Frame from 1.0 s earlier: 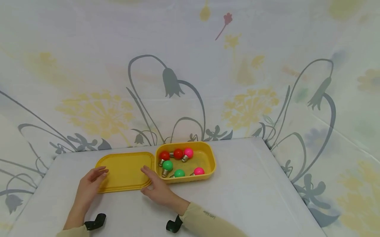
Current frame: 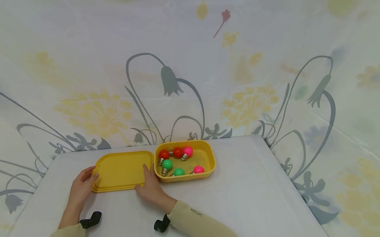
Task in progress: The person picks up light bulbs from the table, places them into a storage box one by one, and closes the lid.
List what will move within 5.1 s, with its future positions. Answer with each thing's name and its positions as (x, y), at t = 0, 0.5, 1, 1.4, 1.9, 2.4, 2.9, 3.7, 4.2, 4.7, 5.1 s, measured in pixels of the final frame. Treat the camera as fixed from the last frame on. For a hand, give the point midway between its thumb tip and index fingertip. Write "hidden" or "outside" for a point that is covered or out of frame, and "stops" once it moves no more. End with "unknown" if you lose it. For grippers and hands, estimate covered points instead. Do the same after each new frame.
yellow plastic box lid: (122, 171) (121, 171) (120, 172) (115, 169) (113, 164) (121, 158) (125, 157) (124, 156) (120, 155) (120, 155) (123, 158)
left hand: (98, 168) (97, 169) (91, 171) (84, 172) (82, 168) (90, 164) (94, 162) (92, 159) (86, 158) (90, 157) (91, 159)
right hand: (142, 174) (142, 174) (140, 176) (138, 173) (142, 163) (156, 151) (160, 149) stops

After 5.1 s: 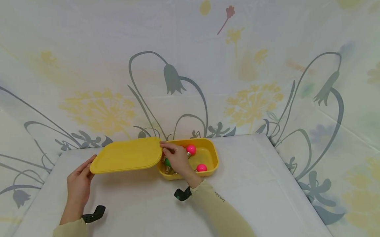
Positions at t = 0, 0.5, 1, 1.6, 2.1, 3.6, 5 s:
yellow plastic box lid: (126, 155) (130, 155) (131, 154) (134, 155) (142, 155) (173, 155) (187, 156)
left hand: (95, 157) (101, 158) (102, 159) (105, 160) (113, 159) (145, 161) (161, 160)
right hand: (163, 146) (161, 147) (162, 147) (166, 145) (173, 145) (201, 143) (216, 146)

